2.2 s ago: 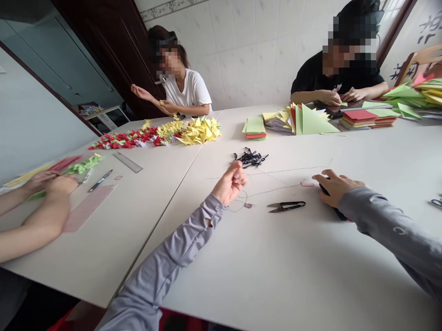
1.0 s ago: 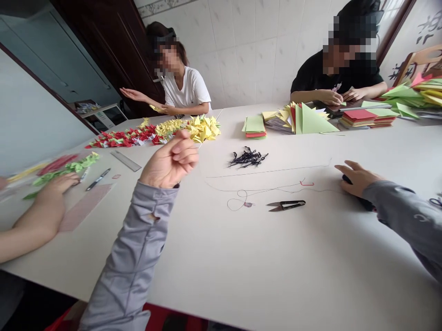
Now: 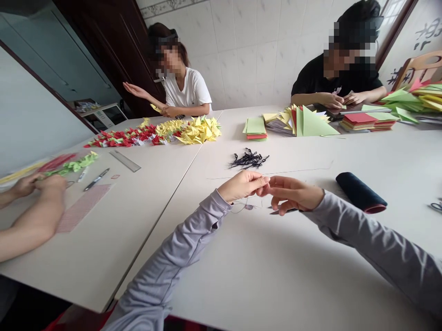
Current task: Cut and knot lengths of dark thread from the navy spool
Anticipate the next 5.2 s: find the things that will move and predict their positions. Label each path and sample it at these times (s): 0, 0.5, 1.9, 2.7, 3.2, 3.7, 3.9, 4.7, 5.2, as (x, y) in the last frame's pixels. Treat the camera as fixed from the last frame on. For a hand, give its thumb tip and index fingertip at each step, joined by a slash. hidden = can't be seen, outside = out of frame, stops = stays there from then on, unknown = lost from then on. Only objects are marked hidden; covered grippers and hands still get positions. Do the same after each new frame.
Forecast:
small silver needle threader: (249, 207) (249, 207) hidden (266, 184) (268, 186) (271, 186) stops
length of dark thread: (264, 191) (273, 173) (268, 193) (270, 187) (268, 189) (272, 182) stops
left hand: (275, 179)/(268, 193) (263, 176)/(257, 189) (255, 203)/(252, 201) (269, 182)/(269, 184) (271, 182)/(270, 184) (272, 183)/(271, 184) stops
right hand: (269, 188)/(267, 187) (291, 167)/(291, 174) (280, 178)/(287, 180) (272, 188)/(275, 193) (269, 192)/(270, 193) (274, 181)/(275, 179) (274, 181)/(271, 176) (275, 179)/(275, 182) (271, 183)/(275, 187)

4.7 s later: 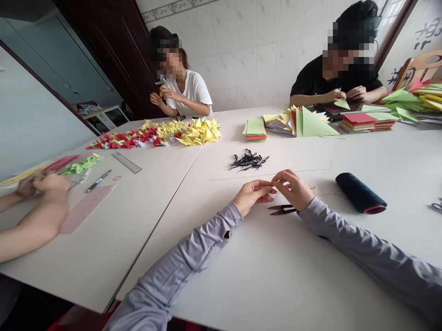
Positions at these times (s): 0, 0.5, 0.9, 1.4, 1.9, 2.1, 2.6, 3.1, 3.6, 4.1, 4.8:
small silver needle threader: (272, 187) (272, 189) (271, 189) (273, 188) (264, 180) (253, 183) (256, 178) (258, 173) (261, 167) (267, 171) (274, 176)
length of dark thread: (272, 184) (272, 187) (272, 186) (272, 186) (260, 190) (262, 187) (240, 186) (242, 193) (254, 189) (242, 183) (270, 194)
left hand: (274, 186)/(273, 186) (274, 187)/(270, 187) (273, 184)/(273, 191) (275, 188)/(273, 192) (264, 175)/(263, 180) (256, 181)/(253, 186) (184, 191)/(182, 196) (188, 182)/(185, 188) (264, 165)/(260, 170) (182, 178)/(174, 181) (276, 171)/(270, 177)
right hand: (274, 181)/(274, 183) (270, 184)/(275, 188) (270, 184)/(276, 187) (270, 183)/(276, 187) (261, 187)/(261, 191) (271, 185)/(271, 190) (301, 180)/(297, 186) (305, 185)/(300, 188) (263, 177)/(256, 177) (306, 182)/(306, 187) (285, 187)/(280, 193)

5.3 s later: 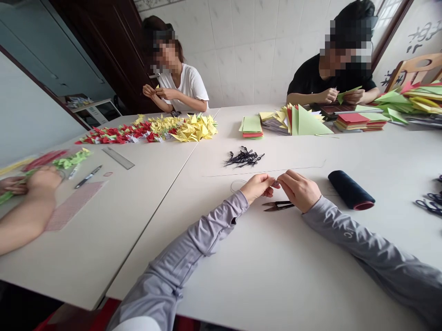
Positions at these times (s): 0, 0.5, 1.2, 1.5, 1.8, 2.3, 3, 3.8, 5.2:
black thread snips: (280, 205) (280, 205) (280, 205) (280, 205) (280, 205) (282, 204) (281, 192) (273, 194) (272, 194)
small silver needle threader: (275, 184) (275, 182) (274, 184) (268, 187) (263, 187) (258, 187) (253, 185) stops
length of dark thread: (238, 183) (238, 182) (239, 183) (274, 182) (273, 183) (254, 197) (250, 198) stops
left hand: (280, 178)/(276, 185) (283, 177)/(278, 185) (278, 183)/(275, 186) (271, 186)/(267, 188) (265, 185)/(261, 187) (259, 186)/(254, 187) (252, 185)/(248, 187) stops
right hand: (282, 180)/(279, 186) (282, 180)/(279, 185) (283, 181)/(279, 185) (284, 180)/(281, 184) (286, 181)/(283, 185) (282, 207)/(277, 201) (277, 198)/(275, 199) (270, 186)/(269, 196) (266, 181)/(269, 196)

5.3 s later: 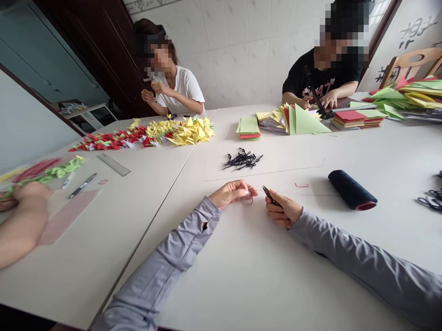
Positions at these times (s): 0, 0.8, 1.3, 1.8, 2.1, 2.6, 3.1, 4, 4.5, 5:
black thread snips: (273, 200) (265, 219) (271, 223) stops
length of dark thread: (248, 203) (247, 203) (247, 204) (250, 200) (250, 202) (252, 201) (251, 202) (243, 197) (255, 205) (279, 174)
left hand: (250, 193)/(246, 194) (247, 186)/(246, 189) (253, 187)/(251, 190) (254, 188)/(252, 192) (251, 183)/(254, 193) (250, 183)/(255, 192) (253, 190)/(255, 194) (250, 181)/(251, 183) (239, 177)/(237, 184) (217, 179)/(211, 184)
right hand: (265, 185)/(270, 200) (267, 215)/(260, 219) (266, 188)/(258, 184) (257, 187)/(259, 191) (255, 188)/(258, 192) (257, 187)/(258, 191) (254, 192)/(255, 195) (248, 198)/(246, 194) (265, 189)/(265, 195) (347, 157)/(347, 165)

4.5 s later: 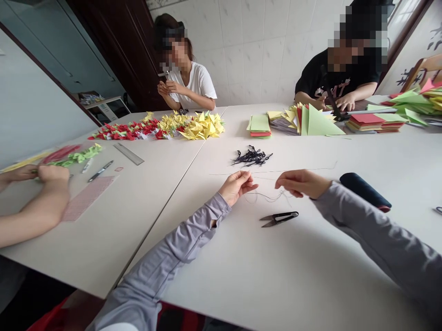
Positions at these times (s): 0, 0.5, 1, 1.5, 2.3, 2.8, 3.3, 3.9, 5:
small silver needle threader: hidden hidden hidden hidden (263, 181) (278, 191) (277, 188) (280, 193) hidden
length of dark thread: (268, 198) (293, 170) (283, 170) (280, 170) stops
dark thread strand from spool: (289, 200) (289, 200) (289, 200) (289, 200) (278, 192) (280, 189) (278, 185) (283, 189) (274, 196)
left hand: (252, 171)/(249, 177) (229, 172)/(223, 176) (224, 168)/(218, 172) (219, 166)/(216, 169) (268, 181)/(265, 184) (282, 189)/(279, 197) (281, 184)/(279, 194) (284, 189)/(283, 200) (217, 184)/(213, 191)
right hand: (278, 183)/(277, 189) (364, 157)/(363, 166) (344, 159)/(347, 159) (351, 159)/(347, 156) (293, 199)/(291, 202) (286, 190)/(285, 192) (284, 189)/(283, 192) (287, 185)/(287, 189) (350, 183)/(351, 174)

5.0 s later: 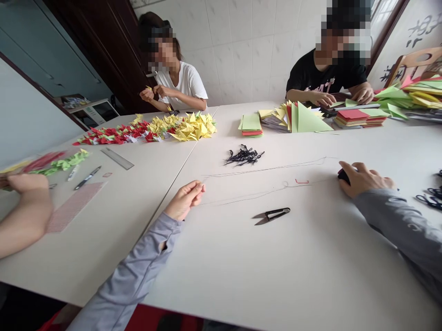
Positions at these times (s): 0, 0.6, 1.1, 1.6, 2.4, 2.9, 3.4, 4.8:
navy thread spool: (348, 179) (365, 178) (330, 184) stops
dark thread strand from spool: (262, 194) (262, 199) (278, 197) (261, 191) (263, 193) (264, 197) stops
left hand: (206, 185)/(204, 192) (193, 179)/(192, 187) (269, 175)/(268, 181) (269, 174)/(268, 178) (269, 177)/(269, 181) (272, 181)/(270, 184) (267, 174)/(271, 182) (274, 183)/(273, 186)
right hand: (337, 177)/(338, 168) (349, 180)/(348, 172) (298, 173)/(294, 168) (262, 184)/(261, 186) (260, 189)/(263, 192) (268, 175)/(270, 177) stops

